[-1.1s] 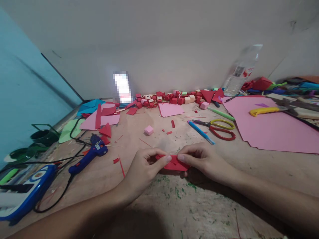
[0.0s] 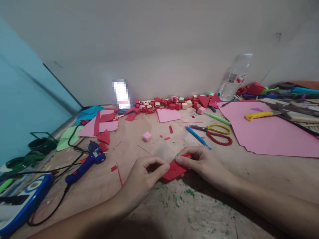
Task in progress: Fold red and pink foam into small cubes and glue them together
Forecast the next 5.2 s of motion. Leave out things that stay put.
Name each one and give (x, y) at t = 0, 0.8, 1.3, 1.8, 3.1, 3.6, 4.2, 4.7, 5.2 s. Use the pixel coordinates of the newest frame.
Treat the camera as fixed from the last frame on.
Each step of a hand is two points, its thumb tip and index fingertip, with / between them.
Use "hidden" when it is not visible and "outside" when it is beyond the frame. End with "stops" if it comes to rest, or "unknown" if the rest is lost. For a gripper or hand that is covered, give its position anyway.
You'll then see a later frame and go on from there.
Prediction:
folded red paper piece: (174, 171) (170, 164) (169, 175) (171, 169) (173, 169) (171, 165) (171, 166) (170, 162) (169, 162)
left hand: (171, 166)/(172, 176) (174, 166)/(161, 165) (170, 166)/(164, 172) (171, 171)/(168, 166) (170, 167)/(174, 166) (170, 166)/(171, 162) (169, 163)/(169, 168) (164, 158)/(166, 164) (162, 154)/(160, 151)
right hand: (173, 159)/(176, 167) (173, 169)/(173, 178) (174, 172)/(177, 187) (176, 163)/(172, 170) (176, 163)/(176, 165) (172, 166)/(171, 165) (174, 165)/(175, 167) (173, 158)/(175, 166) (172, 164)/(175, 171)

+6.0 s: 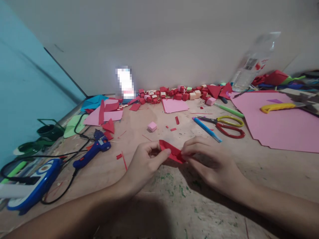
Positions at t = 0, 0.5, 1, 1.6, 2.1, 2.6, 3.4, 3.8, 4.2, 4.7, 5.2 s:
folded red paper piece: (173, 152) (172, 151) (180, 155) (179, 155) (180, 160) (179, 160) (180, 164) (180, 170) (185, 169) (189, 166) (187, 167)
left hand: (173, 151)/(171, 163) (178, 155)/(178, 162) (182, 159)/(176, 155) (176, 156)/(183, 155) (177, 155)/(178, 157) (175, 155)/(172, 155) (177, 159)/(178, 162) (176, 159)/(173, 147) (177, 157)/(180, 153) (180, 162)/(181, 158) (180, 160)/(182, 156)
right hand: (186, 156)/(182, 161) (179, 159)/(174, 157) (183, 156)/(174, 158) (178, 156)/(181, 164) (180, 154)/(179, 160) (180, 154)/(176, 156) (179, 158)/(173, 162) (178, 160)/(173, 163) (180, 156)/(178, 160) (180, 154)/(179, 156) (181, 156)/(181, 155)

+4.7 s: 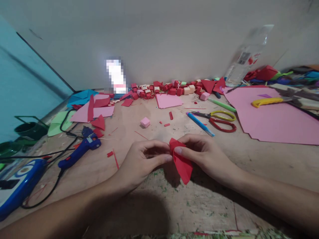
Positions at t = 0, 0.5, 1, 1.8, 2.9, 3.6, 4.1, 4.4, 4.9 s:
folded red paper piece: (181, 161) (180, 162) (173, 158) (170, 157) (171, 157) (172, 160) (172, 161) (169, 160) (170, 164)
left hand: (173, 158)/(174, 153) (172, 156)/(175, 151) (168, 152)/(170, 148) (171, 151)/(167, 150) (169, 152)/(162, 153) (171, 154)/(168, 154) (172, 155)/(176, 153) (168, 151)/(172, 151) (170, 153)/(174, 153)
right hand: (173, 150)/(172, 152) (173, 151)/(173, 151) (173, 150)/(171, 152) (172, 152)/(175, 155) (173, 151)/(178, 153) (174, 154)/(175, 156) (170, 158)/(175, 158) (171, 157)/(172, 149) (171, 156)/(174, 155)

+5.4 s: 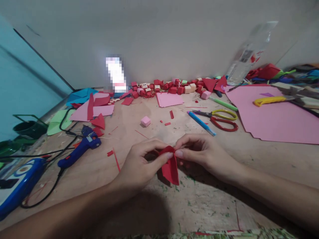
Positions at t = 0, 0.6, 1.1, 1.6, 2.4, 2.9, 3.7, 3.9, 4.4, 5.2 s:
folded red paper piece: (170, 166) (170, 169) (174, 169) (177, 167) (178, 167) (180, 163) (180, 162) (174, 158) (173, 155) (178, 159)
left hand: (171, 154)/(174, 158) (168, 157)/(171, 161) (168, 157)/(172, 161) (171, 156)/(173, 157) (175, 164)/(170, 152) (171, 157)/(172, 162) (176, 161)/(173, 163) (169, 152)/(171, 156) (170, 151)/(170, 154) (171, 154)/(174, 158)
right hand: (170, 159)/(176, 154) (169, 155)/(173, 159) (174, 158)/(171, 160) (174, 155)/(171, 161) (176, 156)/(172, 161) (178, 151)/(175, 156) (175, 151)/(173, 155) (175, 148)/(172, 152) (175, 150)/(173, 150) (174, 150)/(170, 154)

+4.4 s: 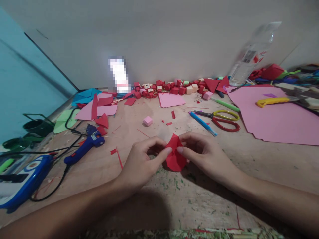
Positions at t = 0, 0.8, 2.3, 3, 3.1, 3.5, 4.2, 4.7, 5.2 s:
folded red paper piece: (175, 154) (180, 157) (183, 160) (180, 165) (179, 165) (173, 162) (177, 165) (173, 163) (176, 166)
left hand: (171, 150)/(172, 153) (172, 153)/(176, 157) (176, 154)/(179, 155) (175, 155)/(176, 157) (173, 154)/(175, 155) (168, 150)/(171, 153) (169, 157)/(176, 156) (171, 151)/(175, 155) (171, 154)/(173, 157)
right hand: (177, 149)/(175, 149) (176, 149)/(172, 153) (176, 151)/(174, 156) (174, 154)/(172, 157) (174, 154)/(173, 156) (176, 155)/(176, 159) (173, 156)/(176, 159) (175, 150)/(174, 152) (172, 155)/(176, 157)

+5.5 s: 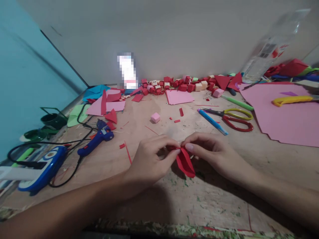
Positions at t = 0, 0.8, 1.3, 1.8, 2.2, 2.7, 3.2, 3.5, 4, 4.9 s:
folded red paper piece: (185, 162) (177, 151) (175, 153) (176, 149) (179, 155) (184, 162) (179, 162) (185, 164) (187, 161) (192, 161)
left hand: (177, 149)/(181, 152) (170, 145)/(178, 133) (170, 145)/(177, 134) (170, 146)/(177, 137) (175, 143)/(178, 131) (175, 147)/(178, 153) (175, 147)/(180, 151) (176, 150)/(181, 154) (180, 151)/(185, 148) (182, 152)/(186, 150)
right hand: (182, 147)/(181, 152) (187, 157)/(176, 150) (183, 161)/(173, 157) (181, 160)/(172, 161) (186, 136)/(181, 140) (180, 149)/(179, 147) (180, 150)/(177, 152) (179, 157)/(177, 158) (183, 153)/(179, 163) (184, 148)/(184, 150)

